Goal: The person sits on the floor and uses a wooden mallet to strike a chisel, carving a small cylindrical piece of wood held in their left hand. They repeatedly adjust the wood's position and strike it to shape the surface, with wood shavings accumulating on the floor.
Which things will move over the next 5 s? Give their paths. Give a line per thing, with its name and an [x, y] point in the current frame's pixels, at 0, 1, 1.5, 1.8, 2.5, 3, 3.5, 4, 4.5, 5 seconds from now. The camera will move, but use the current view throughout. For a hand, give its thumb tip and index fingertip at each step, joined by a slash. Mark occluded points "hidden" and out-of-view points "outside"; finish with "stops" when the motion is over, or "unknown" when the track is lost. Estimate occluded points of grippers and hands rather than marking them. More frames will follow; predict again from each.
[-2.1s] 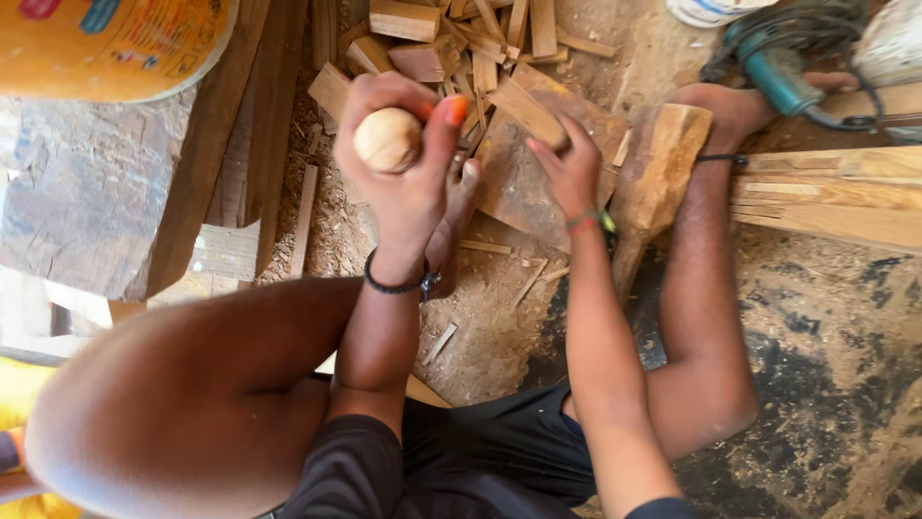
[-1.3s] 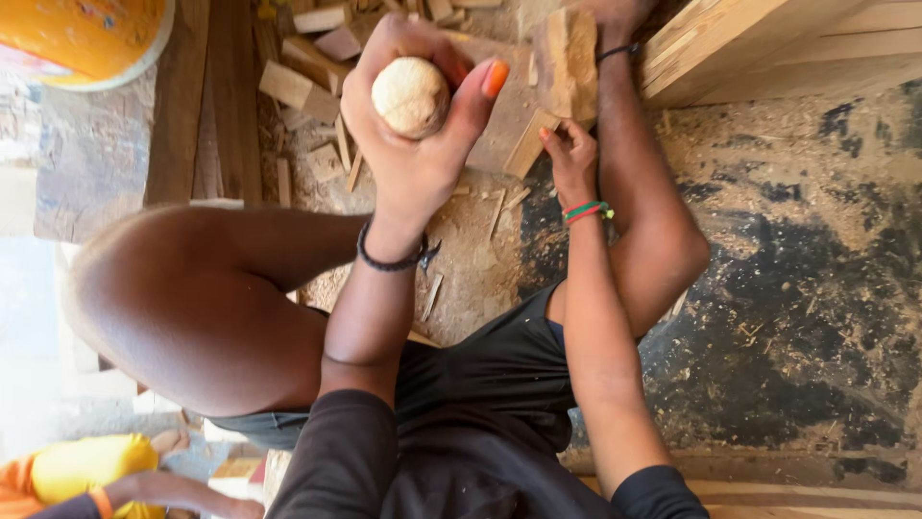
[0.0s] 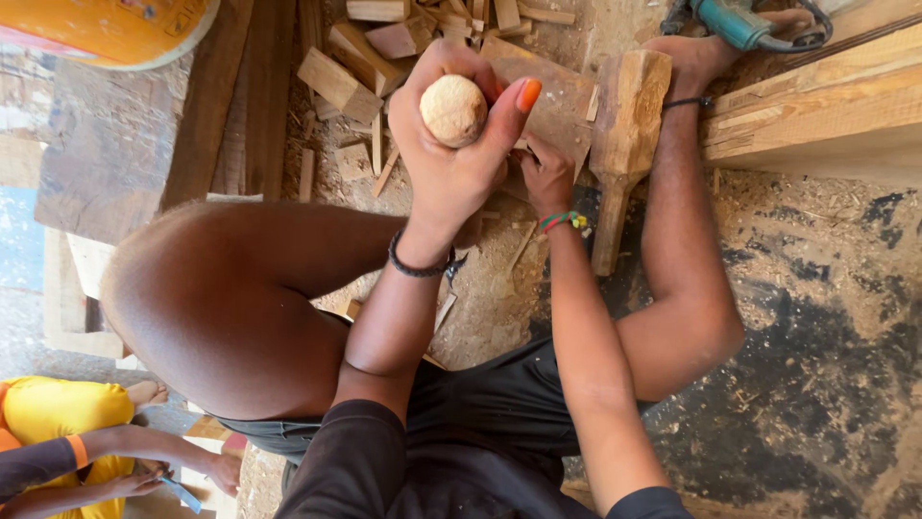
chisel with round wooden handle: [452, 110] [544, 108] [564, 113] [592, 134] [607, 71] [631, 77] [632, 79] [627, 103] [620, 97] [602, 108]
wooden mallet: [628, 127] [628, 127] [628, 127] [639, 103] [832, 132] [855, 258] [871, 250] [849, 175] [872, 247] [776, 123]
left hand: [529, 91]/[493, 100] [602, 108]/[566, 103] [605, 125]/[575, 108] [620, 164]/[599, 130] [623, 105]/[609, 77] [648, 112]/[645, 76] [647, 114]/[635, 89] [639, 128]/[631, 101] [629, 127]/[618, 102] [613, 134]/[612, 106]
right hand: [523, 150]/[520, 129] [595, 172]/[609, 164] [602, 180]/[642, 174] [588, 186]/[608, 191] [691, 207]/[735, 187] [775, 261]/[840, 226] [752, 230]/[856, 188] [743, 227]/[813, 202] [748, 208]/[824, 173] [685, 231]/[752, 197]

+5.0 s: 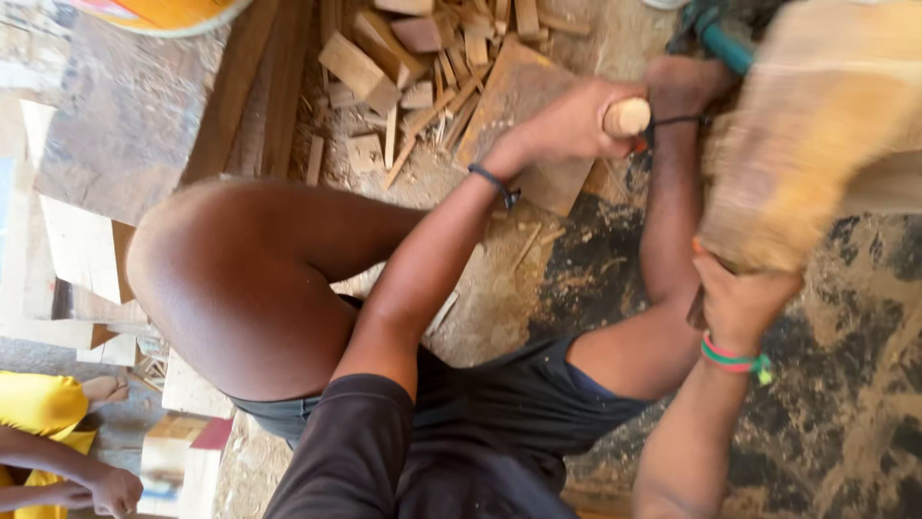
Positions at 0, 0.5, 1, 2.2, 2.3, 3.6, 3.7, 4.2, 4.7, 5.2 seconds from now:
chisel with round wooden handle: [627, 118] [615, 111] [621, 120] [608, 124] [605, 117] [594, 128] [594, 129] [596, 131] [592, 136] [580, 137]
wooden mallet: [800, 144] [850, 245] [798, 142] [879, 210] [848, 165] [893, 187] [691, 149] [854, 192] [878, 173] [809, 181]
left hand: [635, 144]/[636, 117] [625, 144]/[624, 120] [633, 142]/[631, 116] [623, 148]/[610, 124] [616, 145]/[612, 121] [604, 155]/[604, 130] [601, 163]/[614, 128] [608, 158]/[603, 134] [601, 159]/[600, 141] [587, 155]/[594, 139]
right hand: [697, 239]/[759, 212] [836, 266]/[856, 235] [702, 226]/[756, 207] [754, 205]/[802, 190] [714, 209]/[765, 187] [703, 205]/[748, 190] [672, 209]/[714, 186] [693, 218]/[735, 203] [700, 205]/[748, 186] [664, 218]/[722, 197]

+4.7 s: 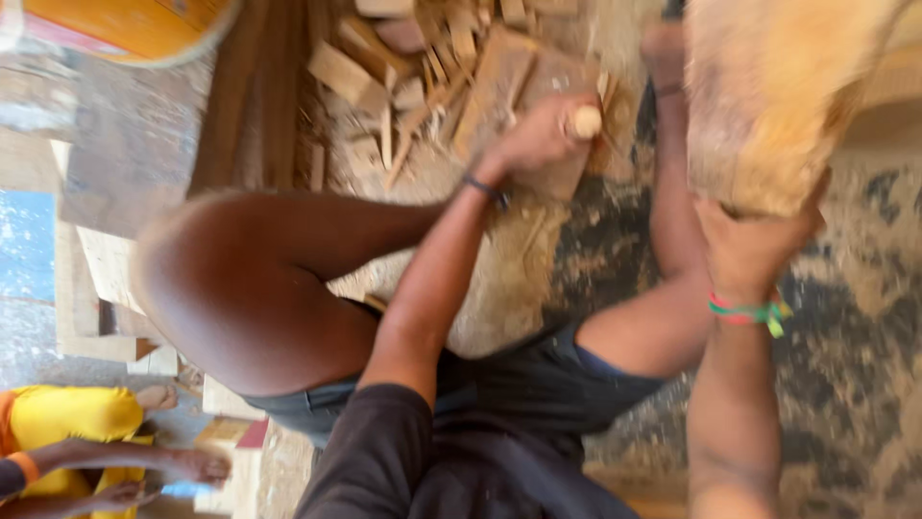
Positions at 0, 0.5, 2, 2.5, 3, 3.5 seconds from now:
chisel with round wooden handle: [583, 123] [572, 126] [613, 98] [613, 55] [621, 93] [601, 92]
wooden mallet: [775, 108] [673, 108] [667, 216] [684, 213] [889, 240] [757, 120]
left hand: [594, 144]/[591, 126] [581, 142]/[587, 125] [642, 104]/[622, 87] [636, 86]/[628, 68] [637, 118]/[621, 93] [615, 128]/[614, 101]
right hand: [694, 179]/[740, 154] [659, 197]/[716, 169] [661, 291]/[709, 280] [669, 291]/[715, 281] [816, 254]/[899, 240] [723, 196]/[815, 151]

